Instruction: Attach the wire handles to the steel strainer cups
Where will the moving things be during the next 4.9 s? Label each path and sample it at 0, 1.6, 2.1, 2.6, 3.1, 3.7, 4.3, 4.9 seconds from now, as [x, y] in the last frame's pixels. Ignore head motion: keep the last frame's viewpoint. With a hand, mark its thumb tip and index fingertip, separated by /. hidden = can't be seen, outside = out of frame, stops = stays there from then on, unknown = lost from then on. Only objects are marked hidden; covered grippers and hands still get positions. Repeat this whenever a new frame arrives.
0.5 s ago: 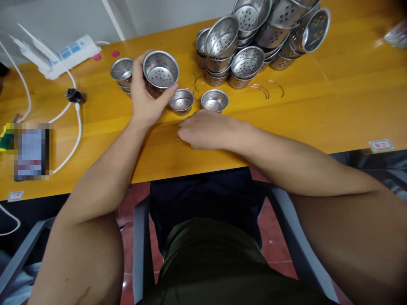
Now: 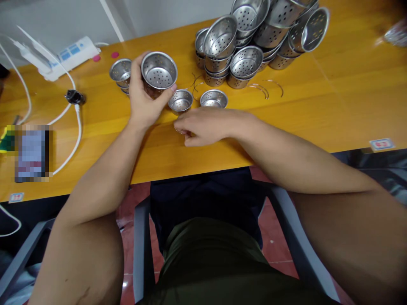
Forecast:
perforated steel strainer cup: hidden [169, 82] [173, 90] [178, 93] [179, 95] [172, 92] [171, 91] [170, 86]
curved wire handle: [182, 133] [192, 59] [185, 71] [185, 78] [183, 86] [181, 96] [179, 95] [182, 79]
right hand: [187, 137]/[186, 137] [187, 65]/[186, 63] [180, 76]/[180, 77] [178, 88]/[188, 86] [178, 92]/[184, 89] [179, 105]/[185, 99] [173, 105]/[183, 94] [171, 95]/[186, 82]

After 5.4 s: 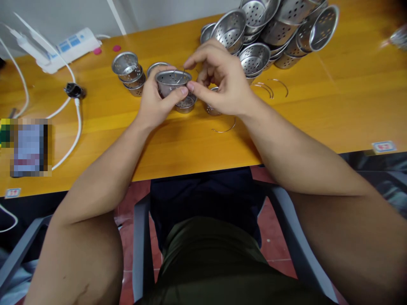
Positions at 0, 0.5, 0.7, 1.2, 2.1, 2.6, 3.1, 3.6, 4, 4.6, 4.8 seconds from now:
perforated steel strainer cup: [173, 84] [173, 83] [174, 84] [176, 83] [232, 27] outside [256, 6] stops
perforated steel strainer cup: [186, 104] [186, 104] [186, 104] [186, 104] [186, 104] [186, 104] [186, 104] [184, 99] [184, 99] [181, 85] [180, 84]
curved wire handle: [227, 130] [227, 130] [227, 130] [227, 130] [227, 130] [227, 130] [227, 130] [227, 130] [225, 131] [216, 130] [217, 80]
left hand: [176, 100]/[172, 70] [180, 103]/[175, 70] [188, 98]/[178, 68] [189, 95]/[176, 69] [180, 89]/[167, 45] [184, 95]/[173, 51] [188, 102]/[189, 77] [189, 120]/[187, 78] [184, 116]/[185, 82] [189, 104]/[181, 51] [191, 103]/[181, 57]
right hand: [175, 93]/[188, 77] [176, 99]/[192, 89] [175, 104]/[189, 94] [179, 116]/[171, 98] [214, 57]/[208, 42] [261, 24]/outside [236, 34]/[223, 42] [221, 91]/[213, 92] [213, 121]/[221, 117] [224, 133]/[227, 133] [222, 103]/[231, 95]

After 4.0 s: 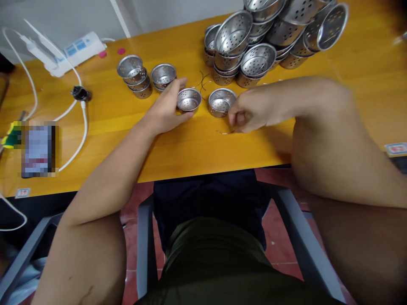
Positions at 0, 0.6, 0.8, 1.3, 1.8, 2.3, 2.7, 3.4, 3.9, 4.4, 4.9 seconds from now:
perforated steel strainer cup: [189, 101] [188, 88] [186, 87] [183, 92] [185, 93] [187, 94] [182, 94] [179, 92] [179, 91] [177, 88] [177, 88]
curved wire handle: [230, 133] [221, 132] [224, 84] [198, 69] [196, 74] [194, 82] [191, 95] [187, 94] [187, 94] [191, 92] [191, 93]
left hand: [187, 117]/[188, 83] [193, 105]/[186, 53] [195, 104]/[186, 59] [199, 100]/[181, 80] [198, 104]/[183, 80] [202, 114]/[186, 81] [195, 114]/[184, 85] [194, 102]/[182, 78] [194, 100]/[182, 78] [194, 95]/[178, 74] [194, 97]/[179, 74]
right hand: [217, 123]/[225, 119] [228, 135]/[231, 134] [227, 105]/[237, 97] [204, 69]/[199, 70] [191, 81]/[196, 82] [182, 87]/[191, 86] [186, 104]/[193, 96] [176, 104]/[191, 94] [178, 103]/[191, 88] [186, 107]/[191, 98] [182, 104]/[190, 95]

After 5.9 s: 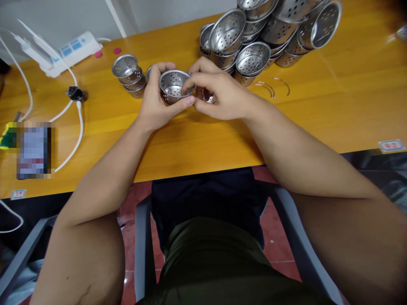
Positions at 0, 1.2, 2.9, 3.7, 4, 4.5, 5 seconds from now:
perforated steel strainer cup: [176, 86] [181, 61] stops
perforated steel strainer cup: [207, 97] [207, 97] hidden [162, 65] [164, 66] [157, 61] [167, 74]
curved wire handle: hidden [199, 86] [195, 93] [198, 97] [203, 103] [208, 117] [208, 89]
left hand: [191, 95]/[179, 68] [211, 54]/[192, 26] unknown
right hand: [182, 106]/[183, 97] [220, 35]/[219, 44] [198, 104]/[197, 101] [206, 99]/[198, 96] [208, 100]/[204, 105] [214, 120]/[211, 114] [199, 93]/[209, 95]

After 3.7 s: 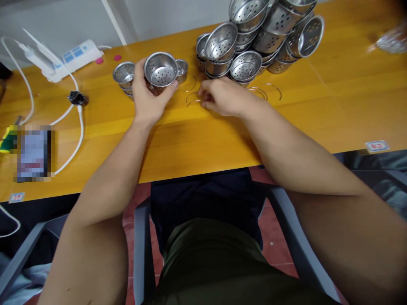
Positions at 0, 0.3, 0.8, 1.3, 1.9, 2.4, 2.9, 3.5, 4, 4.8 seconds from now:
perforated steel strainer cup: [161, 72] [163, 73] [156, 68] [166, 80] [180, 89] [183, 90] [187, 91] [192, 95] [184, 92] [183, 91]
curved wire handle: [196, 101] [200, 106] [206, 120] [204, 94] [202, 77] [197, 73] [196, 76] [194, 83] [192, 90] [191, 91]
left hand: [163, 100]/[149, 62] [172, 99]/[153, 64] [170, 91]/[138, 56] [179, 99]/[165, 65] [195, 103]/[176, 71] unknown
right hand: [203, 103]/[195, 100] [205, 104]/[201, 109] [212, 123]/[208, 117] [196, 98]/[206, 100] [191, 68]/[196, 75] [189, 80]/[193, 83] [195, 83]/[189, 84] [184, 82]/[190, 90] [192, 97]/[189, 94] [191, 92]/[197, 90]

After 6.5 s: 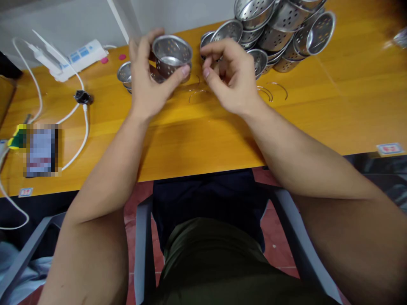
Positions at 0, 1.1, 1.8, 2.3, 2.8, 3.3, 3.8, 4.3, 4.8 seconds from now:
perforated steel strainer cup: [171, 56] [183, 61] stops
perforated steel strainer cup: hidden [164, 84] [166, 80] [167, 77] [189, 90] stops
curved wire handle: [193, 94] [197, 99] [205, 114] [202, 111] [209, 122] [205, 98] [207, 76] [204, 74] [204, 74]
left hand: [204, 99]/[185, 58] [185, 99]/[171, 78] unknown
right hand: [192, 73]/[198, 59] [200, 103]/[196, 100] [210, 118]/[209, 113] [211, 114]/[207, 114] [214, 124]/[213, 123] [210, 102]/[215, 107] [209, 86]/[206, 80] [203, 80]/[205, 80] [197, 83]/[197, 77]

